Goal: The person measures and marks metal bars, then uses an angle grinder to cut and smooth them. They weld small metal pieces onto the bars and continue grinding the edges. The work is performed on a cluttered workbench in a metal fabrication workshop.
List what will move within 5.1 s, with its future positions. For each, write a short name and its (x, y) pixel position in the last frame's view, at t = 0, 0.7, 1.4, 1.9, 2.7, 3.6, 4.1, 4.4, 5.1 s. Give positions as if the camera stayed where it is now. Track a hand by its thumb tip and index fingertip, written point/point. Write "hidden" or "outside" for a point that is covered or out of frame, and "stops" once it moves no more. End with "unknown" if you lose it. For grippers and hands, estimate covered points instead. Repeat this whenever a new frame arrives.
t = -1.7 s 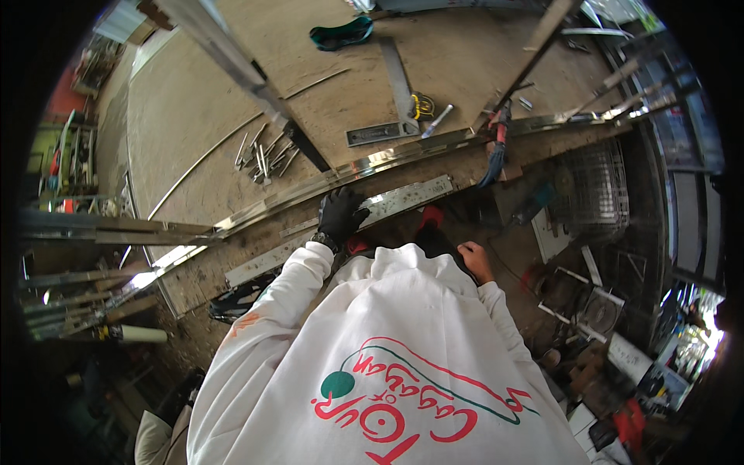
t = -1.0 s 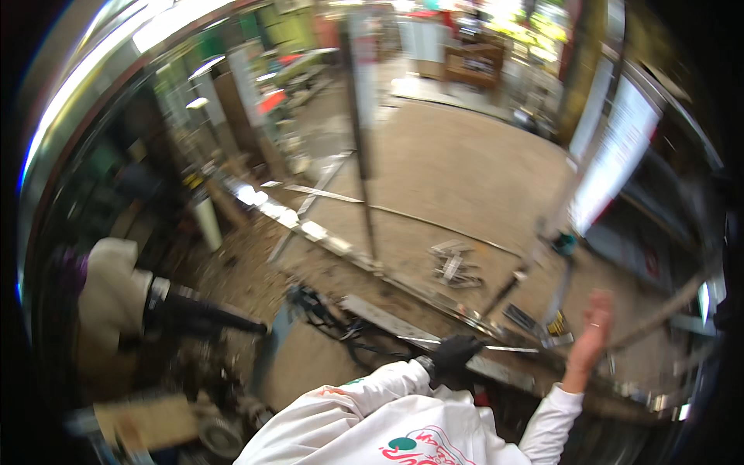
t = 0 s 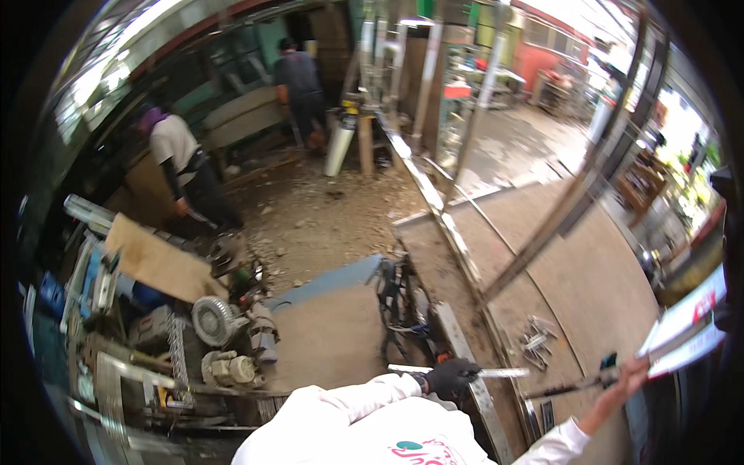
thin flat steel bar: (458, 371) (455, 373) (450, 377) (441, 370) (459, 390) (498, 448) (464, 417) (456, 396) outside
TIG welding torch with red handle: outside outside outside outside outside outside outside (466, 461) hidden
left hand: (473, 379)/(479, 370) (471, 379)/(477, 371) (467, 383)/(475, 374) (461, 380)/(466, 371) (463, 404)/(472, 402) (496, 453)/(504, 448) (462, 422)/(466, 417) (455, 403)/(463, 397) outside
right hand: (634, 365)/(645, 356) (634, 366)/(644, 357) (641, 369)/(647, 361) (636, 368)/(643, 361) (444, 436)/(453, 427) outside outside (480, 464)/(483, 460) outside

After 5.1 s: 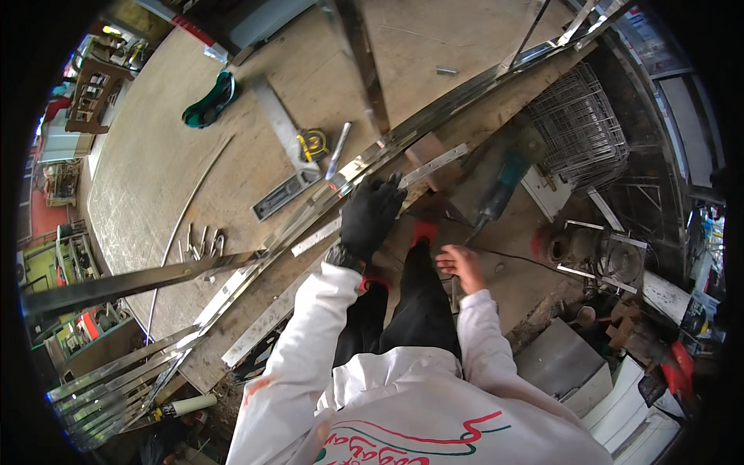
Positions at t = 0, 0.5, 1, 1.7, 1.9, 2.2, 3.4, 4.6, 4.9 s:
thin flat steel bar: (381, 194) (393, 180) (388, 183) (388, 183) (388, 183) (388, 183) (389, 189) stops
teal angle grinder: (507, 180) (503, 189) (552, 173) (537, 170) (533, 163) (536, 160) (511, 186) stops
left hand: (400, 199)/(396, 181) (401, 189)/(388, 166) (559, 239)/(540, 208) (548, 242)/(539, 221) (543, 236)/(538, 217) (537, 222)/(530, 196) (426, 164)/(408, 178) stops
right hand: (448, 244)/(444, 246) (498, 169)/(506, 174) (550, 177)/(543, 168) (568, 146)/(527, 149) (562, 139)/(528, 145) (529, 144)/(523, 143) (492, 190)/(494, 149) stops

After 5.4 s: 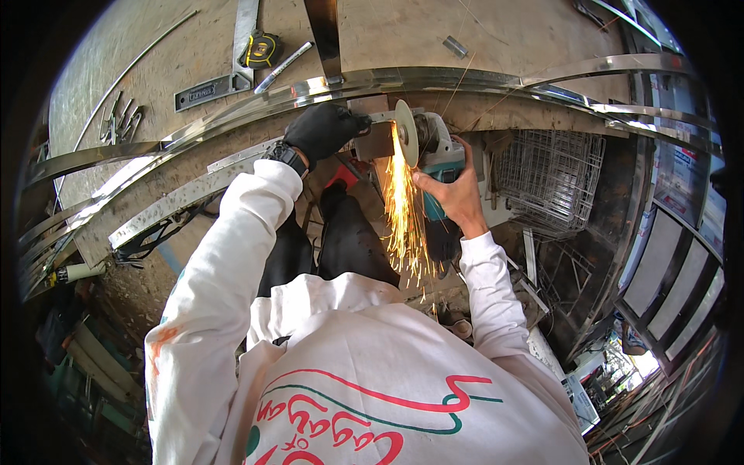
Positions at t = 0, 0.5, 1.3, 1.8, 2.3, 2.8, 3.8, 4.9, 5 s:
thin flat steel bar: (312, 133) (310, 132) (309, 133) (308, 135) (308, 136) (298, 134) (301, 145) stops
left hand: (367, 124)/(352, 128) (368, 126)/(353, 128) (369, 122)/(350, 130) (370, 124)/(352, 129) (367, 125)/(353, 130) (364, 127)/(351, 127) (342, 142)/(338, 141) stops
right hand: (416, 176)/(446, 140) (415, 175)/(446, 137) (415, 175)/(445, 136) (416, 170)/(445, 132) (415, 179)/(442, 141) (415, 187)/(445, 147) (419, 191)/(461, 154) (411, 197)/(454, 167) (414, 199)/(458, 169)

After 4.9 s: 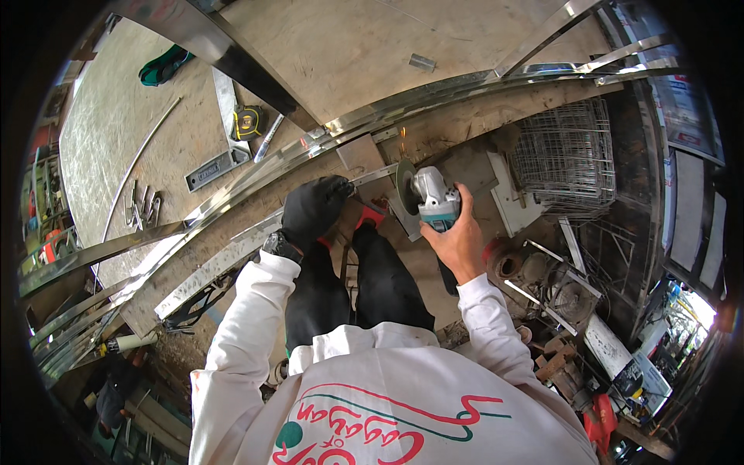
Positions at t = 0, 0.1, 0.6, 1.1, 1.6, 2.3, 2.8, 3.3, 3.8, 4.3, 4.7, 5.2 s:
thin flat steel bar: (314, 200) (314, 198) (310, 199) (337, 201) (331, 201) (328, 201) (325, 198) (314, 192) (307, 192) (301, 195) (300, 197) (291, 207)
teal angle grinder: (438, 215) (444, 216) (445, 215) (461, 219) (471, 212) (449, 217) (448, 219) (461, 246) (477, 222) (460, 194) (469, 191) (460, 193)
left hand: (345, 191)/(345, 186) (346, 191)/(345, 185) (338, 197)/(346, 183) (370, 193)/(365, 192) (372, 186)/(371, 177) (354, 192)/(354, 188) (352, 190)/(349, 188) (343, 192)/(340, 184) (323, 195)/(319, 179) (317, 202)/(315, 187) (317, 203)/(315, 190) (306, 204)/(316, 193)
right hand: (426, 224)/(459, 183) (429, 225)/(463, 184) (431, 225)/(463, 183) (446, 220)/(475, 187) (447, 212)/(476, 178) (429, 213)/(450, 172) (431, 224)/(452, 181) (479, 219)/(461, 208) (494, 216)/(463, 197) (481, 192)/(447, 176) (470, 198)/(449, 195) (443, 189)/(449, 196)

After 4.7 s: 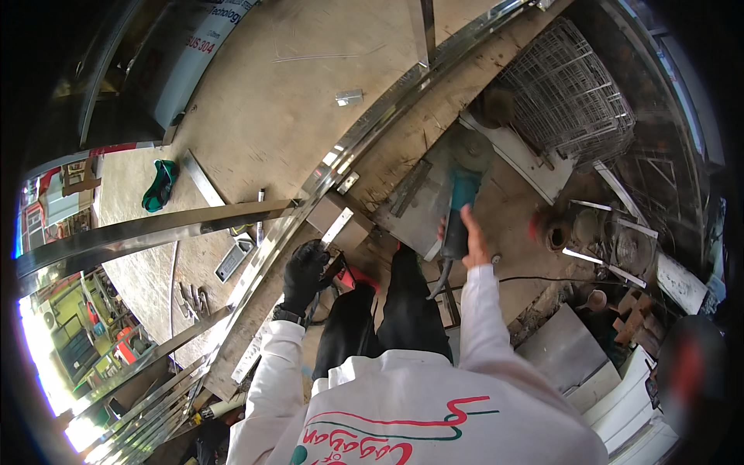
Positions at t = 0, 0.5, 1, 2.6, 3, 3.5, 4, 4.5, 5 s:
thin flat steel bar: (309, 258) (294, 276) (285, 297) (271, 317) (268, 318) (261, 310) (270, 314) (266, 314) (254, 308)
TIG welding torch with red handle: hidden hidden hidden hidden hidden (351, 290) (395, 301) (462, 281) (524, 189)
teal angle grinder: (463, 193) (459, 196) (461, 194) (426, 228) (426, 228) (426, 228) (426, 228) (426, 228) (489, 193)
left hand: (325, 258)/(320, 247) (303, 270)/(312, 256) (295, 293)/(308, 273) (278, 314)/(276, 309) (275, 312)/(272, 306) (261, 313)/(259, 307) (280, 309)/(276, 302) (268, 309)/(267, 305) (255, 301)/(251, 297)
right hand: (467, 200)/(449, 203) (441, 199)/(454, 201) (441, 200)/(460, 204) (426, 244)/(435, 236) (370, 250)/(366, 248) (340, 257)/(333, 259) (390, 298)/(384, 295) (441, 289)/(447, 283) (508, 191)/(507, 180)

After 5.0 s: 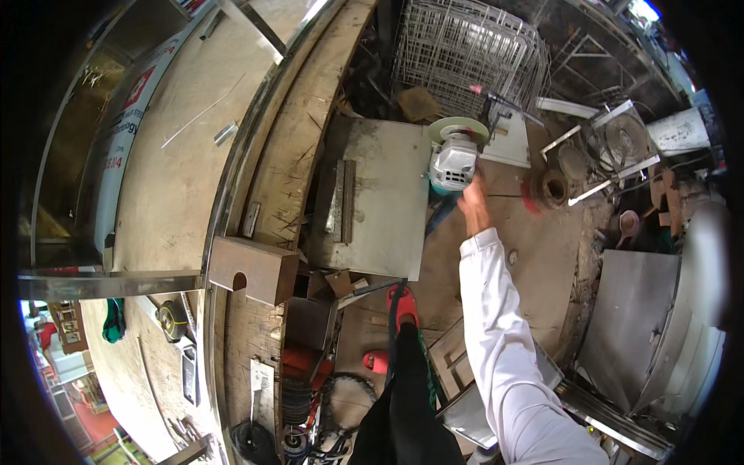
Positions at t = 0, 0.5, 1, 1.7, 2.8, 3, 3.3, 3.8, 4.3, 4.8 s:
thin flat steel bar: (252, 430) (256, 430) (266, 426) (266, 426) (264, 424) (262, 423) (262, 422) (262, 419) (260, 416) (259, 413)
TIG welding torch with red handle: (484, 142) (479, 133) (429, 149) (439, 135) (438, 151) (447, 150) (463, 158) (426, 289) (451, 321) (334, 378)
teal angle grinder: (451, 169) (437, 172) (400, 170) (402, 160) (390, 149) (396, 155) stops
left hand: (250, 423)/(246, 419) (259, 425)/(255, 424) (273, 419)/(265, 416) (272, 421)/(265, 417) (268, 419)/(263, 415) (269, 419)/(263, 414) (268, 419)/(262, 413) (270, 410)/(262, 404) (270, 403)/(262, 394) (270, 405)/(261, 397)
right hand: (469, 154)/(462, 147) (455, 133)/(464, 149) (410, 192)/(433, 174) (421, 172)/(440, 173) (409, 182)/(425, 188) (414, 182)/(430, 186) (429, 181)/(439, 188) (425, 286)/(430, 277) (444, 310)/(473, 246) (335, 373)/(339, 329)

